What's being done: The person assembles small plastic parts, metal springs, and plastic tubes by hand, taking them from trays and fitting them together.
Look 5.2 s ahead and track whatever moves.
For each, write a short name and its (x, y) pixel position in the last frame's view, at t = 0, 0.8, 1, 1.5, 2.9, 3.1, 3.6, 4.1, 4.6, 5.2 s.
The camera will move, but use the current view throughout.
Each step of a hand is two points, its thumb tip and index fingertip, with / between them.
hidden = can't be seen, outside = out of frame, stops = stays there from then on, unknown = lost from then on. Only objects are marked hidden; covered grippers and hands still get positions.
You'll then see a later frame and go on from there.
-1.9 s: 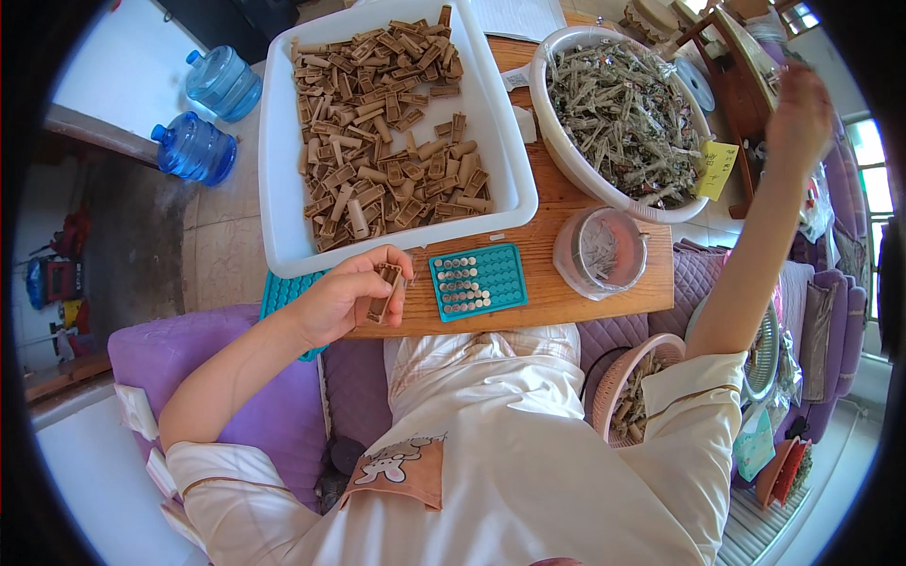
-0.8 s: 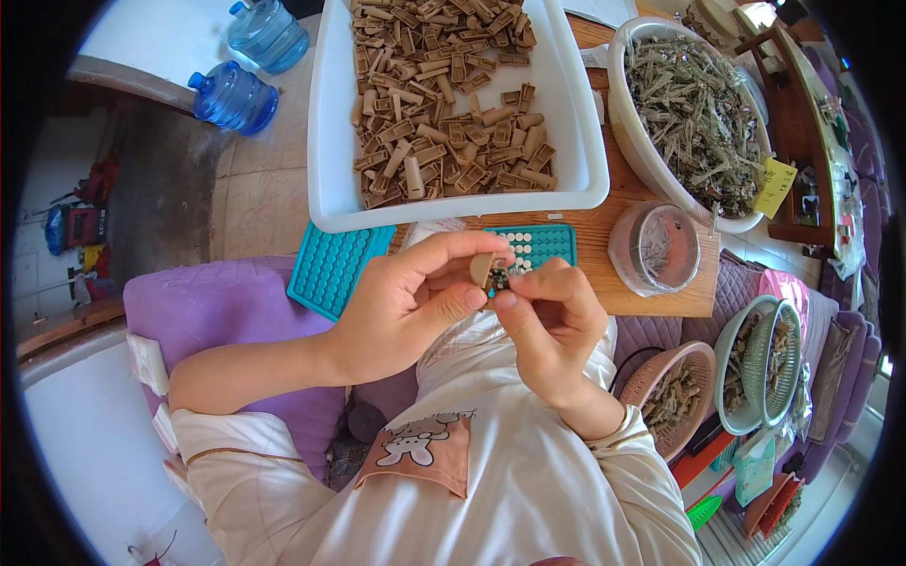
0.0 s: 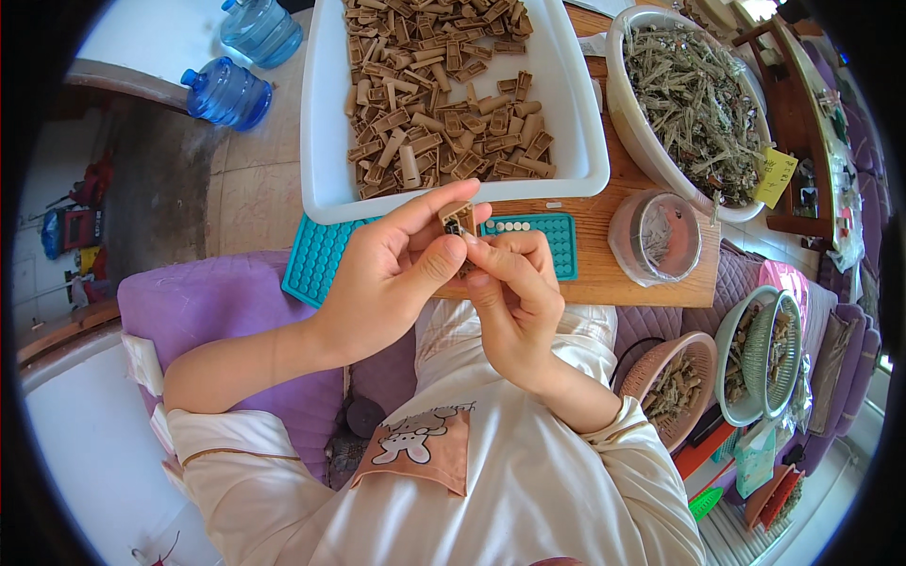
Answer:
brown plastic half shell: (457, 224) (450, 229) (457, 236) (461, 234) (470, 268) (461, 269) (460, 268) (470, 277) stops
small circuit module with wire bundle: (456, 228) (449, 223) (459, 230) (463, 241) (472, 257) (463, 253) (461, 256) (473, 267) stops
silver button battery: hidden hidden hidden hidden (519, 264) (476, 255) (461, 263) hidden hidden hidden
silver button battery: hidden hidden hidden hidden hidden hidden hidden (493, 278) (468, 279) hidden
left hand: (462, 240)/(473, 185) (438, 215)/(455, 182) (450, 227)/(469, 195) (458, 251)/(468, 213) (471, 265)/(483, 237) (466, 264)/(480, 240) (454, 266)/(476, 245) (467, 278)/(484, 255) (462, 283)/(483, 268) (466, 285)/(485, 273)
right hand: (464, 273)/(465, 239) (463, 256)/(474, 223) (462, 266)/(466, 218) (455, 245)/(458, 215) (525, 263)/(538, 251) (484, 269)/(491, 261) (539, 276)/(542, 259) (503, 278)/(513, 268) (511, 267)/(513, 251) (530, 238)/(533, 224)

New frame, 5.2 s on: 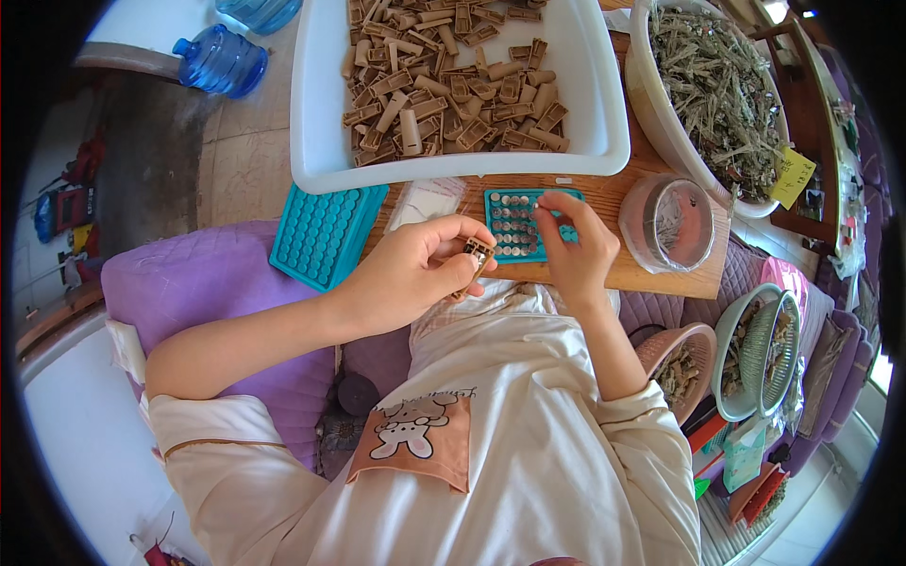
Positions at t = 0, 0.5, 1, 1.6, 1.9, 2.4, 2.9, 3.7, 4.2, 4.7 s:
brown plastic half shell: (476, 259) (482, 250) (484, 252) (477, 281) (483, 278) (467, 219) (465, 184) (464, 192) (458, 220) (443, 221)
small circuit module with wire bundle: (478, 250) (482, 246) (484, 251) (485, 268) (485, 276) (471, 206) (470, 190) (435, 144) (398, 170) hidden
brown plastic half shell: hidden hidden hidden hidden hidden (469, 81) (504, 197) (464, 206) (464, 230) (448, 217)
silver button battery: (537, 207) (496, 253) (493, 258) hidden hidden hidden hidden hidden hidden hidden
left hand: (471, 265)/(492, 251) (475, 261)/(498, 240) (472, 268)/(492, 245) (467, 288)/(485, 265) (479, 293)/(498, 277) (462, 211)/(488, 194) (463, 203)/(477, 159) (477, 229)/(477, 170) (476, 253)/(472, 211) (462, 226)/(465, 223)
right hand: (541, 216)/(545, 200) (499, 262)/(515, 257) (492, 266)/(513, 261) (495, 284)/(480, 229) (439, 121)/(435, 99) (483, 100)/(473, 71) (497, 233)/(504, 190) (445, 228)/(458, 199) (416, 260)/(419, 244) (683, 223)/(681, 214)

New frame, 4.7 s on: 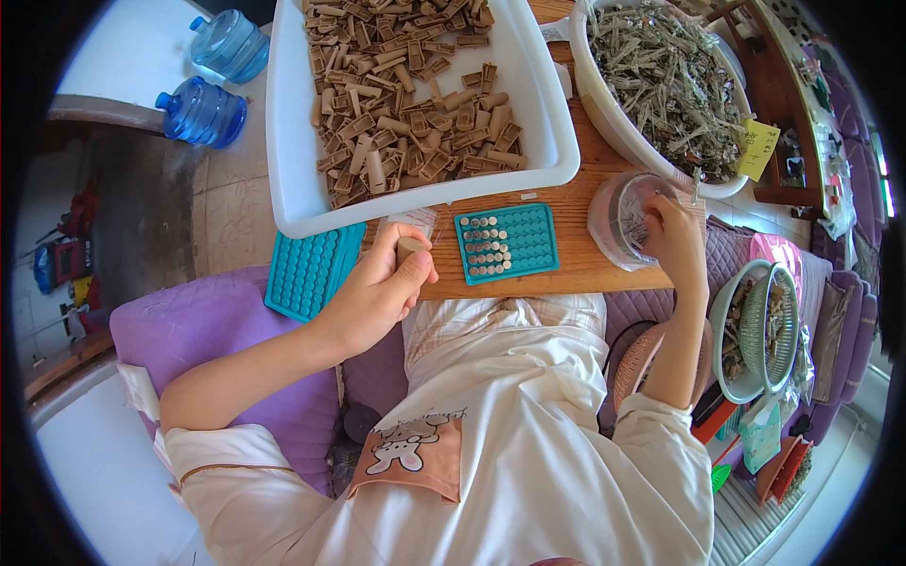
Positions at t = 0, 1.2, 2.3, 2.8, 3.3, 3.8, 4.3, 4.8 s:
brown plastic half shell: (411, 250) (416, 256) (418, 283) (423, 278) (435, 270) (432, 272) (426, 283) (431, 280)
brown plastic half shell: (415, 246) hidden (422, 286) (428, 283) (442, 270) (439, 273) (432, 284) (437, 282)
small clear plastic tab: hidden hidden (638, 207) (629, 203) (485, 252) (448, 249) (439, 260) (448, 256)
left hand: (427, 253)/(432, 250) (428, 253)/(443, 260) (428, 251)/(446, 266) (430, 261)/(452, 258) (424, 248)/(448, 242) (424, 244)/(446, 244) (428, 258)/(442, 266) (427, 249)/(445, 256)
right hand: (650, 217)/(648, 209) (634, 214)/(630, 206) (638, 206)/(637, 203) (636, 211)/(634, 202) (499, 254)/(506, 245) (458, 252)/(466, 247) (448, 266)/(455, 264) (452, 255)/(455, 253)

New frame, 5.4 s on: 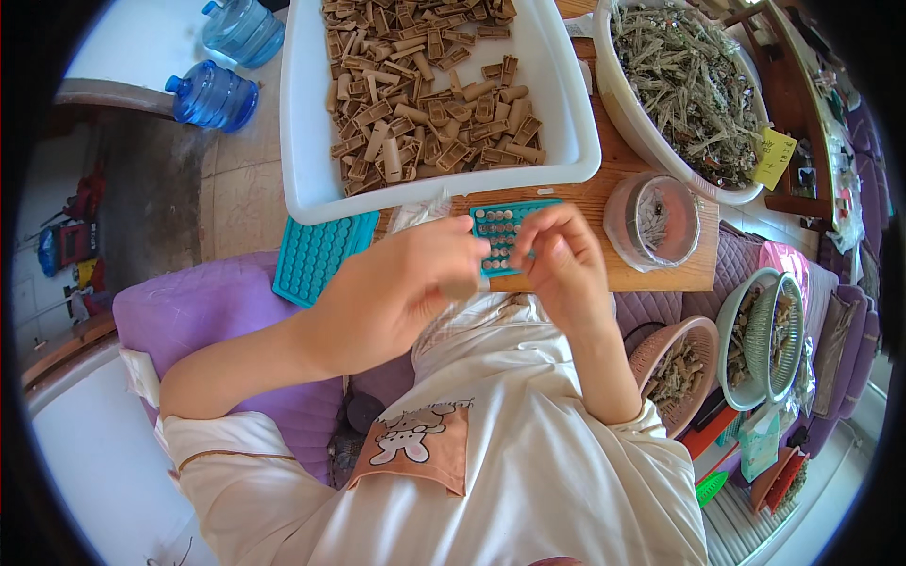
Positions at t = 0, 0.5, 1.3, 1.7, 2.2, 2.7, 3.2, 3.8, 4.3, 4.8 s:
brown plastic half shell: (460, 283) (496, 334) (445, 336) (536, 301) hidden hidden hidden hidden hidden hidden
small circuit module with wire bundle: (425, 212) (481, 210) (423, 239) (516, 222) hidden hidden hidden hidden hidden hidden
brown plastic half shell: (466, 286) (505, 338) (453, 335) (541, 304) hidden hidden hidden hidden hidden hidden
brown plastic half shell: hidden hidden hidden hidden hidden (436, 85) (396, 206) (389, 206) (389, 208) (394, 216)
small circuit module with wire bundle: hidden hidden hidden hidden hidden hidden (762, 140) hidden (706, 202) hidden
left hand: (459, 293)/(469, 263) (467, 378)/(459, 353) (483, 370)/(479, 304) (479, 326)/(478, 260) (441, 111)/(459, 102) (451, 100)/(435, 90) (421, 166)/(423, 178) (413, 180)/(415, 188) (414, 184)/(416, 190) (421, 191)/(421, 197)
right hand: (549, 250)/(524, 232) (504, 363)/(468, 314) (420, 360)/(424, 333) (542, 306)/(528, 283) (705, 345)/(706, 339) (729, 171)/(731, 155) (776, 135)/(768, 122) unknown

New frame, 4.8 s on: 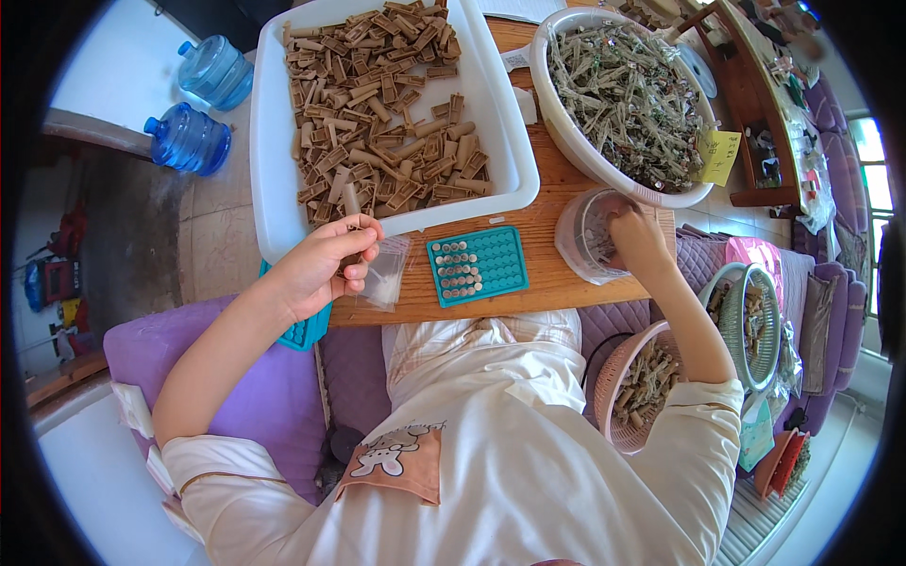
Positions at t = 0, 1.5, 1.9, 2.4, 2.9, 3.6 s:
brown plastic half shell: (353, 255) (357, 282) (355, 263) (376, 264) (377, 255) (361, 243)
small circuit module with wire bundle: hidden (400, 275) (411, 273) (414, 268) (386, 265) (360, 237)
left hand: (375, 230)/(376, 235) (403, 296)/(395, 270) (341, 232)/(381, 241) (379, 282)/(388, 231) (391, 295)/(398, 231) (355, 240)/(372, 199)
right hand: (622, 247)/(616, 220) (414, 295)/(417, 268) (426, 272)/(432, 259) (418, 279)/(435, 265) (401, 285)/(402, 275) (386, 277)/(395, 234)

